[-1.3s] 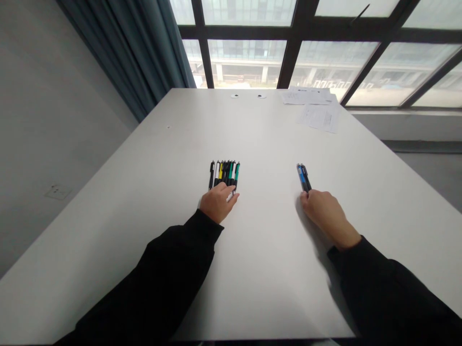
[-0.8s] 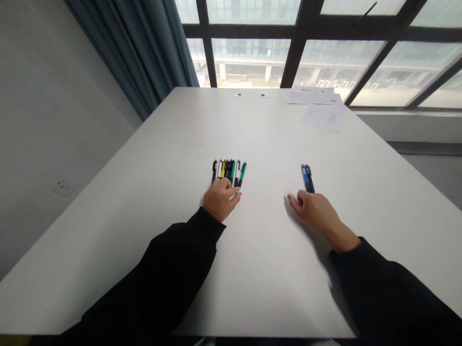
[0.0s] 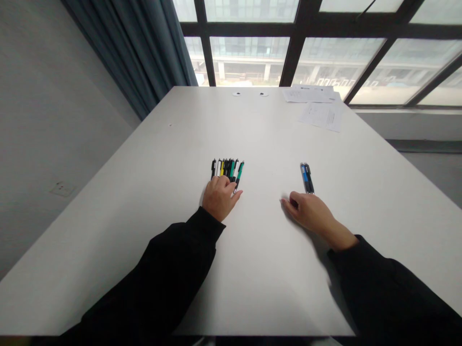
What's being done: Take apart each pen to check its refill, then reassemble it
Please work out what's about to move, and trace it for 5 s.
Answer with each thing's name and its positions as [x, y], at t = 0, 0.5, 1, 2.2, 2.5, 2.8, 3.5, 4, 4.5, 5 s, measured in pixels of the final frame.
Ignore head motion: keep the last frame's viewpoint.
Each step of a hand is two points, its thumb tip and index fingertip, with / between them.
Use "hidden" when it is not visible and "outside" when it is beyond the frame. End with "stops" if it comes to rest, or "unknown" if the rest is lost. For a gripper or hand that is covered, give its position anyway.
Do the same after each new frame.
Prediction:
green pen with black grip: [239, 176] [247, 178] [266, 203] [262, 194] [263, 194] [262, 194] [262, 195] stops
left hand: [240, 190]/[235, 188] [243, 191]/[244, 191] [250, 207]/[253, 205] [240, 197]/[239, 193] [241, 196]/[238, 193] [240, 195]/[238, 194] [239, 194]/[237, 198] [240, 194]/[238, 201] stops
right hand: [284, 201]/[294, 208] [283, 201]/[293, 209] [282, 206]/[278, 194] [286, 196]/[285, 193] [285, 196]/[285, 194] [285, 196]/[284, 196] [286, 195]/[290, 202] [287, 194]/[289, 207] [286, 194]/[290, 209] [287, 194]/[290, 211]

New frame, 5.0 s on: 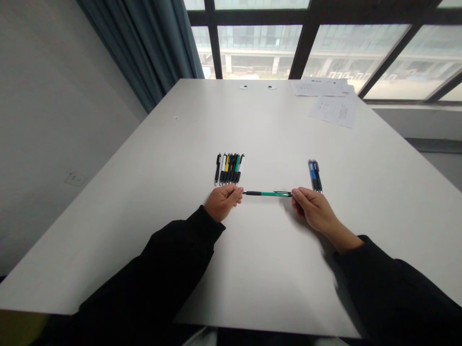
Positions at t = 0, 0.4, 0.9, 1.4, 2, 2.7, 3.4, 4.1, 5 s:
green pen with black grip: [268, 193] [269, 194] [283, 241] [249, 226] [248, 228] [245, 215] stops
left hand: [244, 188]/[241, 199] [248, 191]/[244, 202] [290, 279]/[294, 266] [281, 236]/[268, 228] [274, 224]/[262, 236] [268, 214]/[264, 229] stops
right hand: [292, 190]/[295, 207] [293, 188]/[294, 205] [281, 198]/[280, 210] [276, 217]/[279, 240] [276, 211]/[285, 232] [273, 220]/[272, 215] [274, 211]/[274, 221] [271, 221]/[271, 218] [271, 221]/[269, 221]

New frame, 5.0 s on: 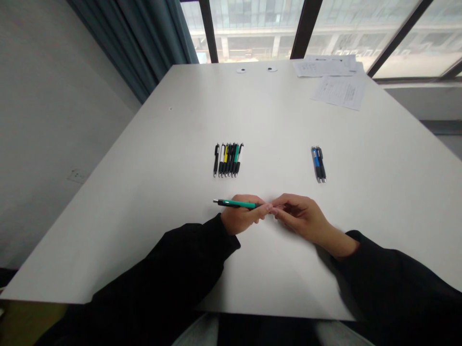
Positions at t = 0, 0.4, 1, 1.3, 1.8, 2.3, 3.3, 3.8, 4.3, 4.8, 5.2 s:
green pen with black grip: [243, 205] [241, 208] [239, 203] [236, 200] [236, 197] [239, 199] [232, 195] stops
silver pen tip cone: hidden hidden [274, 209] [278, 208] [276, 199] stops
left hand: [271, 204]/[265, 217] [270, 208]/[268, 221] [268, 204]/[267, 214] [265, 204]/[265, 211] [264, 200]/[267, 208] [268, 200]/[268, 215] [260, 198]/[260, 205] stops
right hand: [272, 212]/[270, 211] [272, 214]/[271, 211] [273, 215]/[273, 211] [276, 212]/[276, 209] [279, 202]/[272, 195] [278, 212]/[274, 211] [286, 205]/[284, 207] [284, 202]/[284, 203] stops

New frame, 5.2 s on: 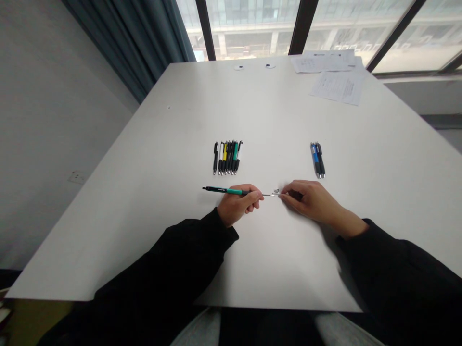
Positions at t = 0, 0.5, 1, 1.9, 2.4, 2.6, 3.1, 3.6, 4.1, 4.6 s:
green pen with black grip: [232, 191] [235, 192] [229, 186] [228, 186] [228, 186] [228, 186] [228, 186] [244, 198] [267, 192] [275, 198]
left hand: [261, 192]/[262, 200] [264, 193]/[265, 201] [253, 184]/[255, 193] [251, 183]/[252, 192] [251, 183]/[252, 192] [251, 184]/[252, 192] [252, 184]/[253, 192] [270, 195]/[272, 207] [265, 198]/[262, 192] [257, 199]/[261, 195]
right hand: [283, 197]/[282, 197] [284, 202]/[282, 197] [292, 199]/[296, 202] [290, 201]/[291, 200] [292, 200]/[292, 201] [292, 199]/[292, 201] [292, 199]/[292, 200] [283, 208]/[283, 197] [293, 200]/[294, 200] [296, 204]/[303, 204]

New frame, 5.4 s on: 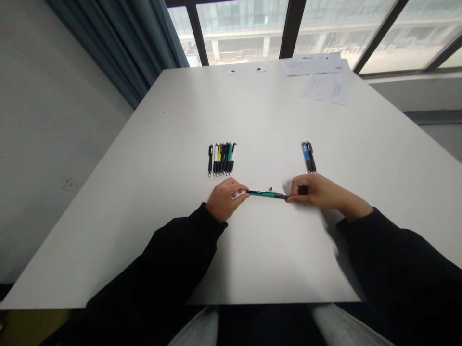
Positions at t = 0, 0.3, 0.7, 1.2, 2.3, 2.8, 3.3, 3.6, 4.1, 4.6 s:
green pen with black grip: [268, 194] [268, 194] [267, 193] [268, 193] [261, 210] [247, 198] [249, 207] [251, 210] [252, 214] [254, 213]
thin pen refill: [270, 192] [270, 192] [270, 192] [270, 192] [270, 192] [273, 197] [273, 184] [281, 180] [283, 183] [279, 188]
left hand: [248, 194]/[249, 191] [247, 194]/[249, 190] [247, 194]/[249, 188] [248, 195]/[251, 189] [270, 212]/[271, 212] [248, 187]/[257, 197] [252, 196]/[262, 205] [258, 198]/[260, 211] [260, 200]/[260, 215] [265, 202]/[264, 214]
right hand: [289, 200]/[298, 200] [289, 199]/[298, 199] [289, 199]/[299, 199] [287, 201]/[291, 195] [280, 200]/[278, 187] [284, 198]/[283, 199] [284, 188]/[288, 189] [298, 175]/[296, 173] [294, 172]/[296, 178] [287, 180]/[290, 184]

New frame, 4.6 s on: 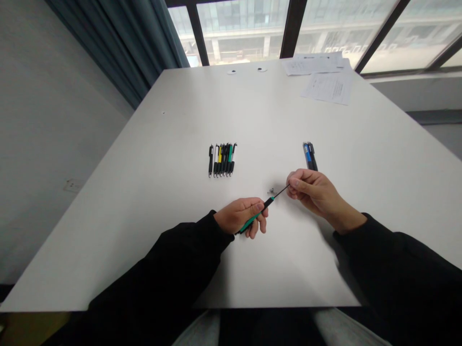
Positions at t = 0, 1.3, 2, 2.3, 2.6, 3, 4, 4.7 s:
left hand: [268, 204]/[266, 216] [271, 203]/[271, 213] [272, 207]/[271, 217] [267, 203]/[268, 213] [264, 199]/[266, 206] [267, 206]/[265, 209] [272, 213]/[269, 217] [274, 215]/[270, 220]
right hand: [290, 182]/[293, 186] [280, 190]/[285, 197] [279, 198]/[282, 204] [279, 198]/[277, 188] [277, 197]/[276, 193] [276, 195]/[279, 197] [287, 194]/[285, 191] [278, 206]/[274, 204]

